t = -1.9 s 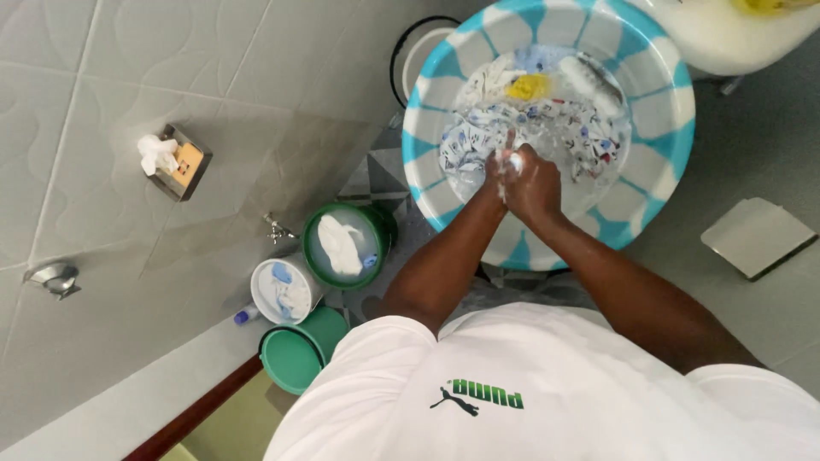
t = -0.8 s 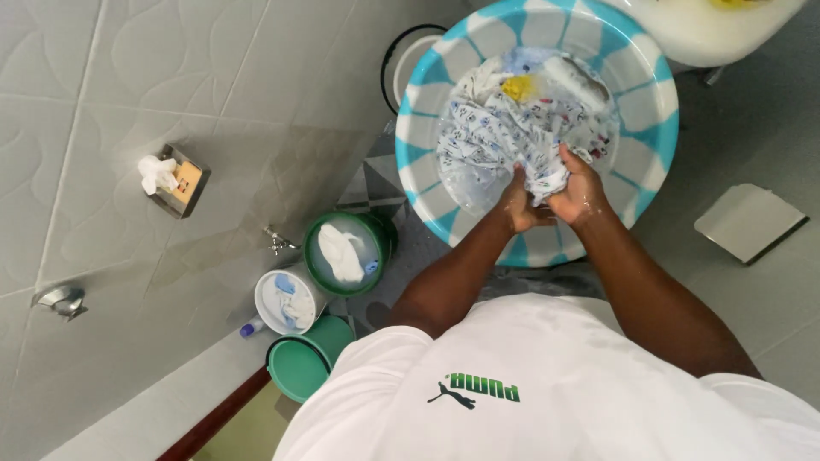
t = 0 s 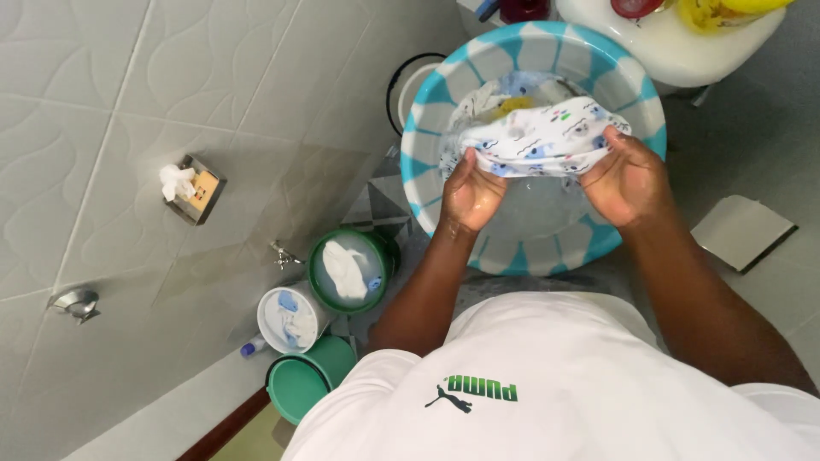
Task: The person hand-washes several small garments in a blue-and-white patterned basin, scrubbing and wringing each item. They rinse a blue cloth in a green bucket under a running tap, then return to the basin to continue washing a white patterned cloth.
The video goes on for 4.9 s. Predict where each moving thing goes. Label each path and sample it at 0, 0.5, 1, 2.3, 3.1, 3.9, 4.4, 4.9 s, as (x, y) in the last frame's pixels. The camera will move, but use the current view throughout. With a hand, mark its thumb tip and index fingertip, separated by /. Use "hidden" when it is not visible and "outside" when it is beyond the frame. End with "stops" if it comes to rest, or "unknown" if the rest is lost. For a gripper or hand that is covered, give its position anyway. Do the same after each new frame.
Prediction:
white garment with blue print: (536, 138) (514, 132) (513, 148) (483, 152) (489, 155) (482, 158) (486, 163) (479, 154)
left hand: (470, 151)/(486, 127) (472, 141)/(500, 124) (504, 151)/(513, 139) (490, 156)/(509, 162) (502, 168)/(503, 164) (497, 150)/(509, 150) (487, 186)/(488, 178) (505, 153)/(513, 153)
right hand: (615, 128)/(586, 108) (571, 136)/(553, 135) (575, 123)/(555, 115) (485, 171)/(496, 169) (516, 162)/(512, 155) (507, 140)/(506, 159) (516, 161)/(521, 144) (498, 158)/(506, 166)

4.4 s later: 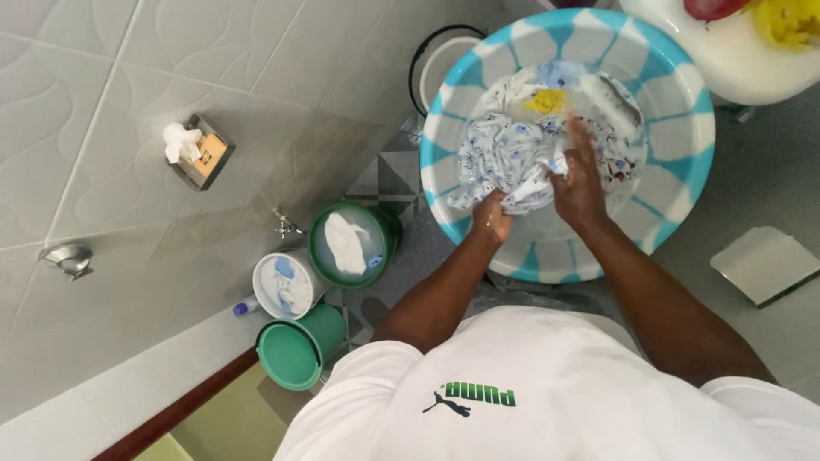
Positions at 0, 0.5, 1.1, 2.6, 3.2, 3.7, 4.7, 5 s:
white garment with blue print: (507, 161) (500, 149) (509, 175) (498, 151) (530, 137) (555, 145) (544, 149) (527, 145)
left hand: (503, 184)/(505, 175) (527, 152)/(535, 152) (494, 187)/(498, 186) (535, 125)/(542, 132) (446, 111)/(459, 109) (533, 169)/(556, 181) (506, 155)/(524, 145) (505, 182)/(512, 177)
right hand: (544, 167)/(553, 150) (521, 158)/(528, 166) (527, 169)/(521, 177) (533, 125)/(535, 132) (636, 104)/(629, 84) (597, 161)/(577, 144) (587, 198)/(594, 200) (521, 184)/(532, 179)

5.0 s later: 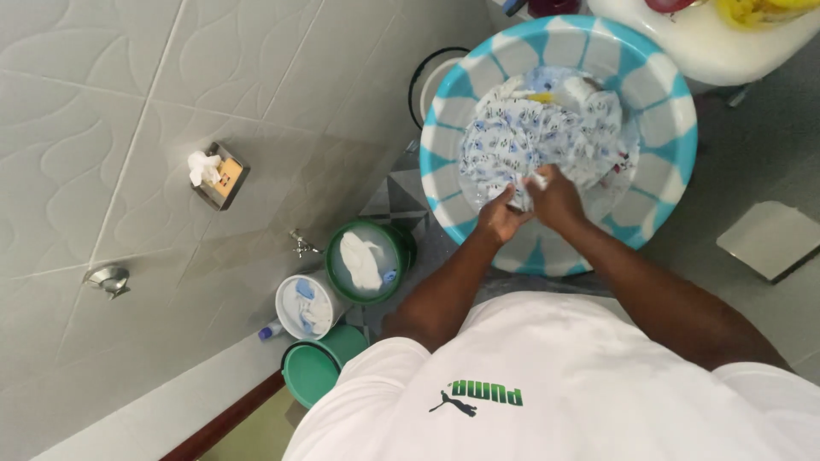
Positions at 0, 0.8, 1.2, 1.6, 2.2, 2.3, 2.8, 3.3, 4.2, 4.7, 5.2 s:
white garment with blue print: (528, 146) (516, 165) (510, 152) (503, 163) (509, 166) (512, 170) (509, 171) (512, 168) (511, 158) (526, 131) (523, 151)
left hand: (511, 184)/(518, 179) (527, 177)/(528, 176) (508, 161)/(517, 160) (526, 150)/(540, 152) (486, 167)/(499, 157) (501, 185)/(515, 178) (522, 154)/(542, 155) (531, 153)/(544, 156) (480, 165)/(520, 155) (479, 164)/(490, 151) (471, 171)/(482, 154)
right hand: (525, 183)/(536, 178) (540, 181)/(533, 180) (519, 196)/(531, 184) (526, 148)/(534, 150) (543, 181)/(548, 175) (544, 181)/(552, 169) (524, 152)/(536, 160) (548, 149)/(553, 154) (555, 157)/(523, 158) (569, 129)/(533, 141) (542, 198)/(549, 194)

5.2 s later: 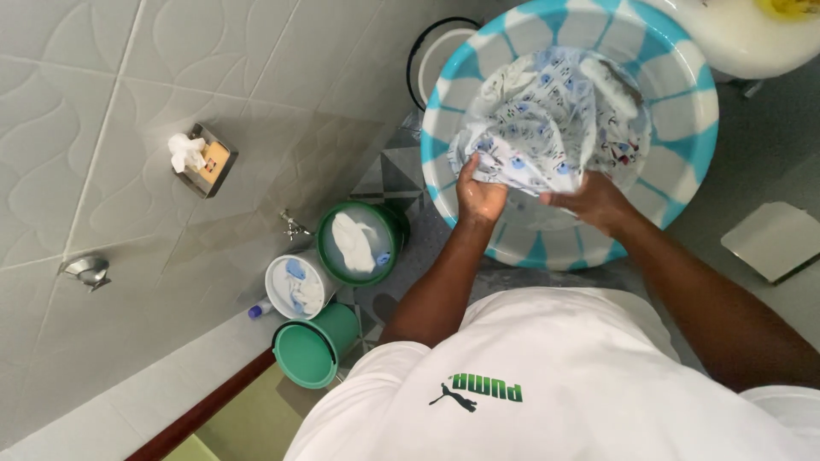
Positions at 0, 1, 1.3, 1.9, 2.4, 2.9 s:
white garment with blue print: (532, 134) (522, 142) (523, 148) (508, 139) (544, 123) (517, 137)
left hand: (475, 155)/(487, 136) (526, 138)/(534, 137) (517, 173)/(512, 159) (512, 130)/(528, 131) (488, 140)/(464, 129) (506, 161)/(510, 127)
right hand: (550, 186)/(556, 181) (537, 140)/(535, 149) (539, 142)/(539, 150) (527, 120)/(538, 124) (608, 138)/(612, 105) (527, 170)/(541, 151)

